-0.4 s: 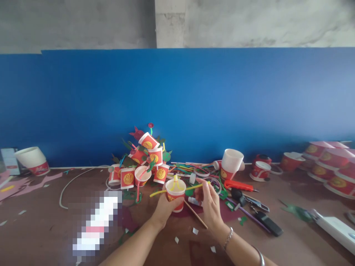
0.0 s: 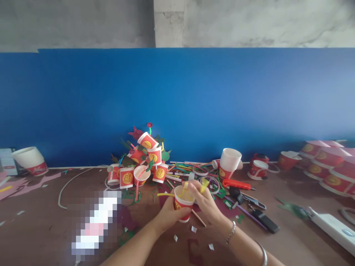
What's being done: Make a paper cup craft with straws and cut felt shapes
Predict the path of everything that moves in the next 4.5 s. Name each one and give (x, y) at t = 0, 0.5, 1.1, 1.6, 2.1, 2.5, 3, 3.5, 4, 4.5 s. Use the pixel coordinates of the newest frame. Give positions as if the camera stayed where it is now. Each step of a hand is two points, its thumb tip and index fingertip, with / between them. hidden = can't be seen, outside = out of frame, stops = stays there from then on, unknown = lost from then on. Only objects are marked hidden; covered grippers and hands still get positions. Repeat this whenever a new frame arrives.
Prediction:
red paper cup with yellow straws: (184, 205) (185, 204) (185, 219) (184, 217) (184, 221) (184, 225) (184, 228) (178, 213) (176, 214) (174, 214)
left hand: (192, 210)/(189, 192) (172, 184)/(178, 184) (180, 191)/(179, 196) (183, 191)/(182, 195) (191, 195)/(194, 198) (195, 202)/(194, 202) (193, 210)/(191, 205) (182, 189)/(182, 187) stops
right hand: (189, 183)/(183, 187) (193, 181)/(188, 182) (185, 191)/(181, 192) (186, 189)/(182, 188) (186, 188)/(180, 182) (186, 188)/(181, 182) (177, 200)/(181, 180) (206, 196)/(201, 193) (209, 199)/(202, 193) (192, 193)/(192, 185)

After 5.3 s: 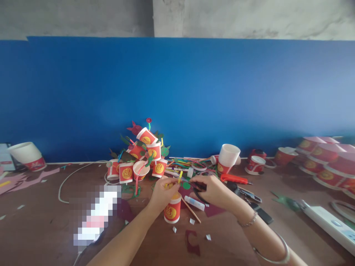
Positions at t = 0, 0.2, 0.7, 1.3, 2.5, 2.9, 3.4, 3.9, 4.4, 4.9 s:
red paper cup with yellow straws: (172, 209) (172, 209) (173, 209) (173, 209) (173, 210) (174, 210) (176, 207) (180, 206) stops
right hand: (193, 193)/(189, 184) (193, 194)/(190, 186) (194, 196)/(191, 188) (193, 198)/(190, 190) (195, 196)/(199, 199) (198, 194)/(196, 187) (191, 198)/(184, 192) (182, 187)/(185, 196) (182, 191)/(189, 199) (183, 186)/(190, 196)

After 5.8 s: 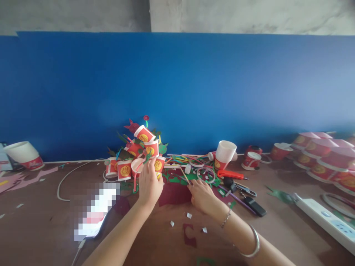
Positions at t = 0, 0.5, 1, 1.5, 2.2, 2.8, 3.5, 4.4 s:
red paper cup with yellow straws: (158, 176) (142, 208) stops
maroon felt sheet: (176, 194) (176, 194) (176, 194) (197, 188) (190, 187) (196, 198) (195, 207) (184, 204)
left hand: (158, 173)/(158, 158) (198, 213)/(201, 201) (193, 214)/(194, 198) (185, 205)/(188, 205) (191, 202)/(193, 199) (180, 210)/(181, 208) (193, 215)/(189, 196) (171, 199)/(179, 183)
right hand: (194, 197)/(188, 190) (205, 190)/(193, 183) (206, 191)/(195, 183) (205, 192)/(195, 184) (203, 190)/(194, 184) (205, 191)/(193, 185) (187, 175)/(190, 164) (196, 205)/(185, 188)

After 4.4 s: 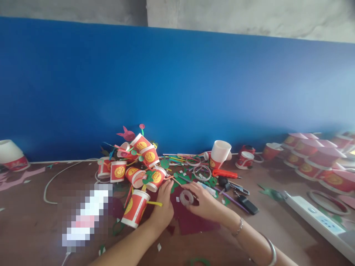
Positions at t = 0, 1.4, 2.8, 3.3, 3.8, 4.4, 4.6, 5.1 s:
small tape roll: (186, 197) (189, 214) stops
white marker with red end: hidden hidden hidden hidden hidden hidden (165, 155) (187, 163)
left hand: (166, 199)/(174, 183) (201, 246)/(203, 228) (197, 240)/(199, 220) (198, 237)/(198, 219) (198, 235)/(198, 219) (197, 229)/(197, 223) (197, 230)/(197, 219) (196, 236)/(197, 221)
right hand: (191, 205)/(181, 188) (199, 187)/(193, 186) (200, 174)/(196, 177) (167, 177)/(166, 177) (168, 172)/(164, 170) (158, 169)/(159, 168) (160, 159)/(162, 157) (181, 153)/(180, 158)

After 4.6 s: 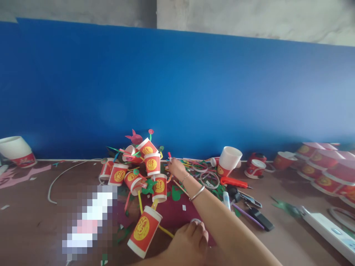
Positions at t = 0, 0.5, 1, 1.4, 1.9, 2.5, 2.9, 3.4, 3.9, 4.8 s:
small tape roll: (197, 224) (197, 224) (198, 224) (198, 225) (197, 230) (197, 228) (198, 230) stops
white marker with red end: (170, 159) (194, 169) (192, 174) (192, 182) (206, 200) (215, 209) (212, 215) (211, 220) (210, 220) (201, 201)
left hand: (206, 244)/(206, 232) (205, 250)/(205, 233) (205, 253)/(207, 233) (203, 253)/(207, 233) (178, 221)/(184, 202) (194, 250)/(202, 238) (195, 252)/(202, 247) (195, 253)/(201, 250) (203, 264)/(203, 232) (204, 250)/(204, 233)
right hand: (166, 163)/(167, 161) (189, 158)/(187, 163) (188, 167)/(188, 173) (188, 200)/(187, 176) (202, 188)/(196, 182) (201, 198)/(204, 204) (196, 202)/(203, 208) (193, 206)/(200, 212) (194, 204)/(199, 211) (192, 197)/(194, 205)

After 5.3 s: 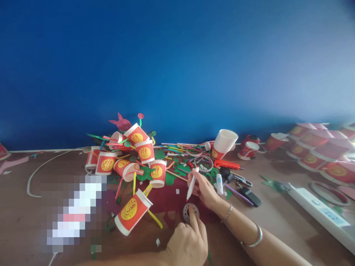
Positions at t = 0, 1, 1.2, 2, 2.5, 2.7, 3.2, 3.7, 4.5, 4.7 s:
white marker with red end: (192, 184) (183, 194) (183, 194) (183, 189) (190, 186) (193, 189) (200, 192) (207, 199) (217, 228) (216, 238)
left hand: (198, 229)/(198, 214) (197, 229)/(196, 217) (194, 232)/(195, 217) (194, 231)/(196, 215) (195, 222)/(193, 213) (191, 218)/(192, 208) (189, 222)/(191, 221) (188, 220)/(191, 224) (193, 218)/(190, 227) (194, 219)/(189, 227)
right hand: (191, 170)/(190, 184) (180, 187)/(182, 196) (179, 189)/(182, 198) (178, 185)/(181, 193) (186, 183)/(189, 191) (188, 184)/(191, 192) (197, 185)/(197, 194) (203, 194)/(204, 203) (210, 224)/(210, 230) (209, 233)/(209, 238)

